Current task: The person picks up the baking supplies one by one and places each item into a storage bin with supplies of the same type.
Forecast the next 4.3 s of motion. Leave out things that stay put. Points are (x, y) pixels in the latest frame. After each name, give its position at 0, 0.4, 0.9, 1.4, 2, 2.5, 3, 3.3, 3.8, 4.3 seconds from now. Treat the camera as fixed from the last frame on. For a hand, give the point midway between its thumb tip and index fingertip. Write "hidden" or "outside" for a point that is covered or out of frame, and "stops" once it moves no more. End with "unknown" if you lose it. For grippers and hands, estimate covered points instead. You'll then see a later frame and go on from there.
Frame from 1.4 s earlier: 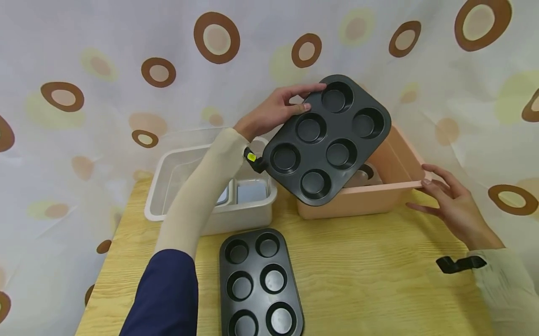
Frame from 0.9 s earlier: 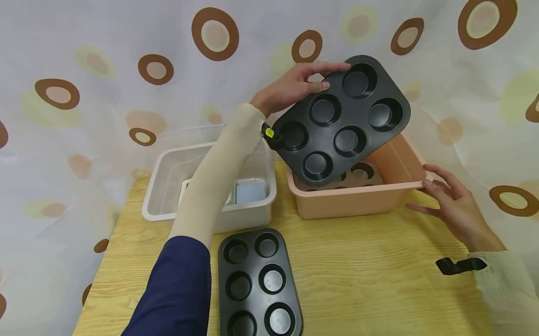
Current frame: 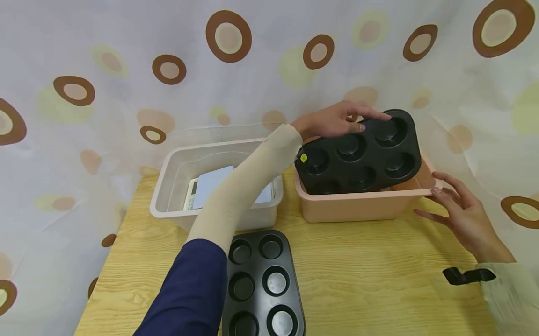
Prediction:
black six-cup muffin pan: (357, 161) (359, 173) (356, 181) (344, 181) stops
left hand: (379, 125) (384, 143) (384, 153) (370, 165) (328, 197) (297, 234) (257, 255) (245, 264) (238, 275) (237, 288)

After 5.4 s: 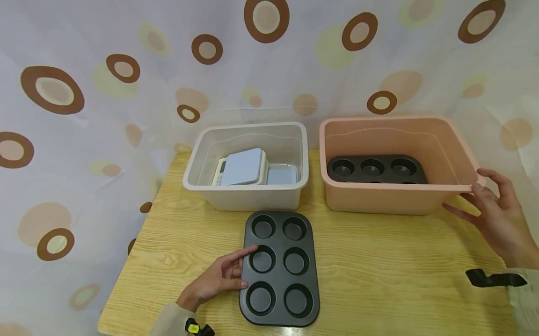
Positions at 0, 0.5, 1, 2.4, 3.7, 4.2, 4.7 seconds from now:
black six-cup muffin pan: (280, 264) (280, 268) (283, 269) (293, 261) (309, 253) (309, 232) (325, 216)
left hand: (259, 262) (259, 260) (260, 260) (265, 249) (279, 239) (277, 221) (291, 202)

